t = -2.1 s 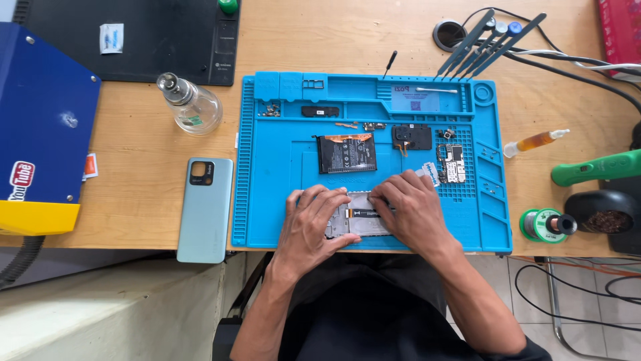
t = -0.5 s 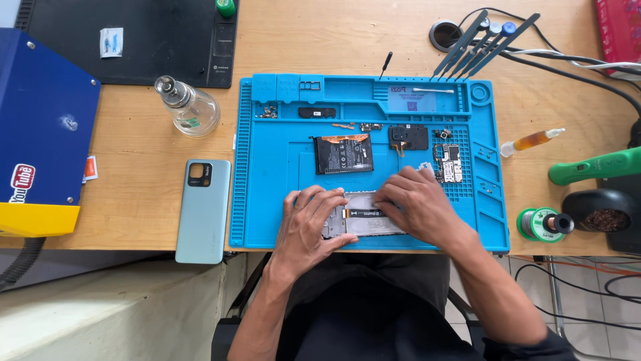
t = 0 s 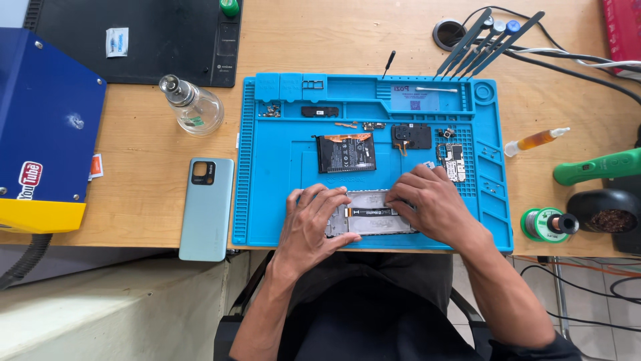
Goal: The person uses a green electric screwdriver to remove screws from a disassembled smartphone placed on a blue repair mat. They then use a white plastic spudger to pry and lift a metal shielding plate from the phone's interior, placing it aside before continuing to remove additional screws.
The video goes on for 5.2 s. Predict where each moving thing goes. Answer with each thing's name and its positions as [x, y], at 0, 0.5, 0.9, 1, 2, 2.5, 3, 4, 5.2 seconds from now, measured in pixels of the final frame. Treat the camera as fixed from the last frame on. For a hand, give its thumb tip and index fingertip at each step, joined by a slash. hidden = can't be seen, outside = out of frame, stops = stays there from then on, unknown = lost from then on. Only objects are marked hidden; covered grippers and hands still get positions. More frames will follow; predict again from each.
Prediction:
left hand: [359, 237]/[350, 202] [359, 237]/[351, 202] [361, 237]/[351, 203] [360, 237]/[350, 202] [359, 237]/[351, 203] [358, 237]/[351, 203] [359, 237]/[351, 203] [299, 198]/[313, 187] [349, 242]/[333, 196]
right hand: [385, 201]/[389, 203] [373, 197]/[379, 199] [374, 199]/[379, 201] [385, 199]/[389, 202] [378, 198]/[382, 200] [369, 198]/[374, 201] [385, 199]/[390, 202] [446, 171]/[447, 160] [386, 188]/[382, 188]

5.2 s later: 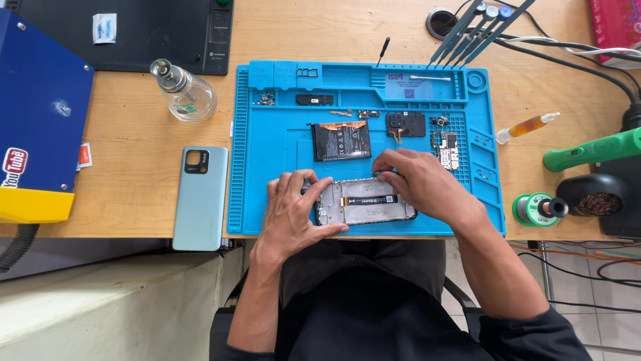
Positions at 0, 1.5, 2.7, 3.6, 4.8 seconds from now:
right hand: [382, 173]/[377, 173] [371, 180]/[366, 182] [393, 184]/[388, 183] [387, 184]/[383, 181] [377, 184]/[373, 182]

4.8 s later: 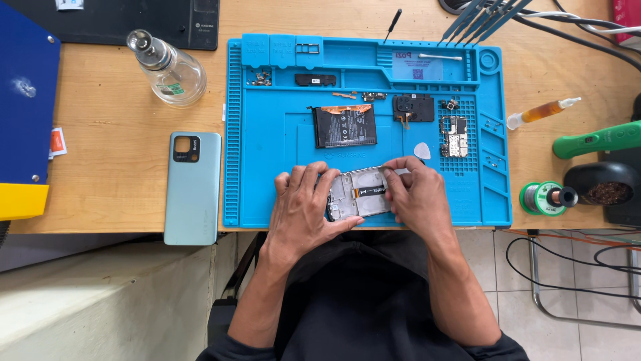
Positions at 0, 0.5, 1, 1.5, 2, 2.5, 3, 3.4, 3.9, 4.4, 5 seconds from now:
double-edged razor blade: hidden [393, 172] hidden hidden hidden [398, 174] [398, 172] [398, 171] [398, 169] [409, 161] hidden
right hand: [384, 173]/[380, 170] [382, 173]/[379, 170] [384, 171]/[381, 169] [384, 172]/[380, 170] [386, 173]/[381, 170] [388, 175]/[382, 172] [386, 173]/[381, 169] [383, 175]/[378, 171] [385, 171]/[382, 168] [409, 165]/[409, 161] [394, 161]/[389, 168]

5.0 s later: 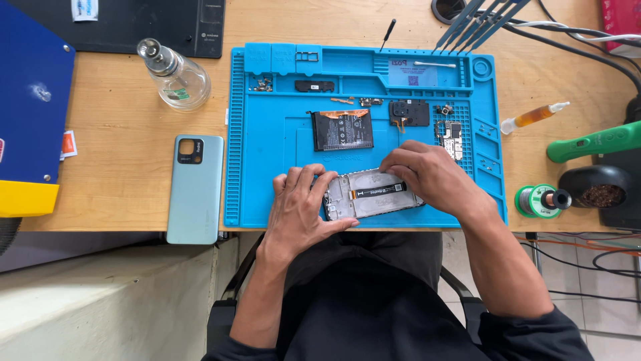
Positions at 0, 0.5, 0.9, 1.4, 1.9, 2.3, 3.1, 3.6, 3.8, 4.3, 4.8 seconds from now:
double-edged razor blade: hidden hidden hidden hidden hidden hidden [438, 160] [431, 157] [429, 156] [422, 153] [446, 114]
left hand: [357, 222]/[334, 177] [357, 222]/[333, 177] [358, 222]/[333, 177] [358, 222]/[333, 177] [357, 222]/[333, 177] [357, 222]/[333, 177] [350, 175]/[345, 162] [355, 166]/[346, 171] [361, 158]/[352, 162] [412, 145]/[397, 145] [343, 115]/[334, 117]
right hand: [389, 162]/[384, 169] [384, 163]/[380, 171] [383, 164]/[378, 173] [380, 165]/[375, 169] [383, 170]/[378, 171] [383, 171]/[379, 173] [440, 155]/[440, 148] [449, 183]/[428, 171] [427, 174]/[428, 162] [400, 163]/[403, 159] [427, 125]/[420, 134]

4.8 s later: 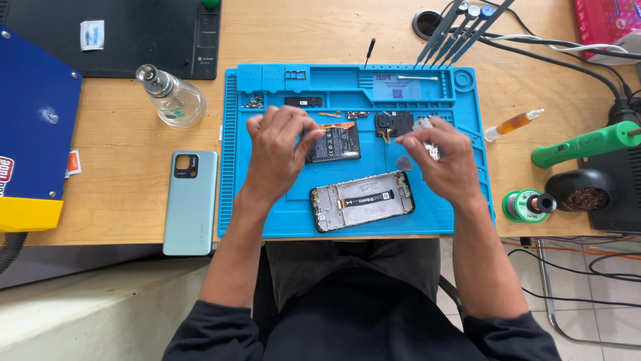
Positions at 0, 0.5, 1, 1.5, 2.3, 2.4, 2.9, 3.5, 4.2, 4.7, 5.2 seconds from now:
double-edged razor blade: [423, 125] [425, 100] hidden hidden hidden hidden [355, 178] [363, 170] [350, 165] [350, 165] [360, 168]
green electric screwdriver: [585, 145] [585, 145] [585, 145] [585, 145] [585, 145] [585, 145] [585, 145] [585, 145] [585, 145] [594, 148] [589, 273]
left hand: [323, 129]/[316, 131] [330, 76]/[322, 73] [337, 82]/[335, 73] [355, 236]/[333, 180] [382, 185]/[377, 193] [375, 189]/[369, 197] [344, 175]/[353, 170] [304, 192]/[304, 187] [311, 207]/[318, 203] [335, 210]/[322, 187] [357, 176]/[354, 162]
right hand: [404, 136]/[400, 144] [401, 110]/[402, 110] [423, 118]/[399, 104] [387, 194]/[379, 189] [414, 187]/[421, 189] [415, 187]/[420, 189] [420, 186]/[423, 185] [374, 173]/[371, 163] [603, 131]/outside [604, 140]/[612, 161] [636, 288]/[633, 240]

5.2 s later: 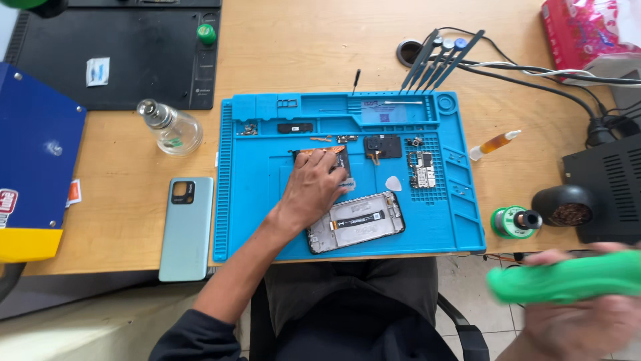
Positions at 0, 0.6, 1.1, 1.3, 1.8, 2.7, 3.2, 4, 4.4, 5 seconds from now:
double-edged razor blade: [347, 186] [387, 139] [416, 105] stops
green electric screwdriver: [571, 280] [422, 325] [430, 323] [422, 321] [393, 311] [383, 306] stops
left hand: [344, 192]/[340, 179] [407, 100]/[404, 106] [402, 105]/[407, 104] [398, 110]/[401, 111] [353, 241]/[343, 204] [349, 242]/[346, 211] stops
right hand: [613, 293]/[608, 246] [431, 313]/[408, 282] [437, 313]/[410, 280] [428, 303]/[396, 276] [388, 285]/[367, 272] [380, 279]/[368, 274] [379, 279]/[369, 273] [382, 279]/[373, 274] [383, 282]/[369, 273] [384, 279]/[375, 275]

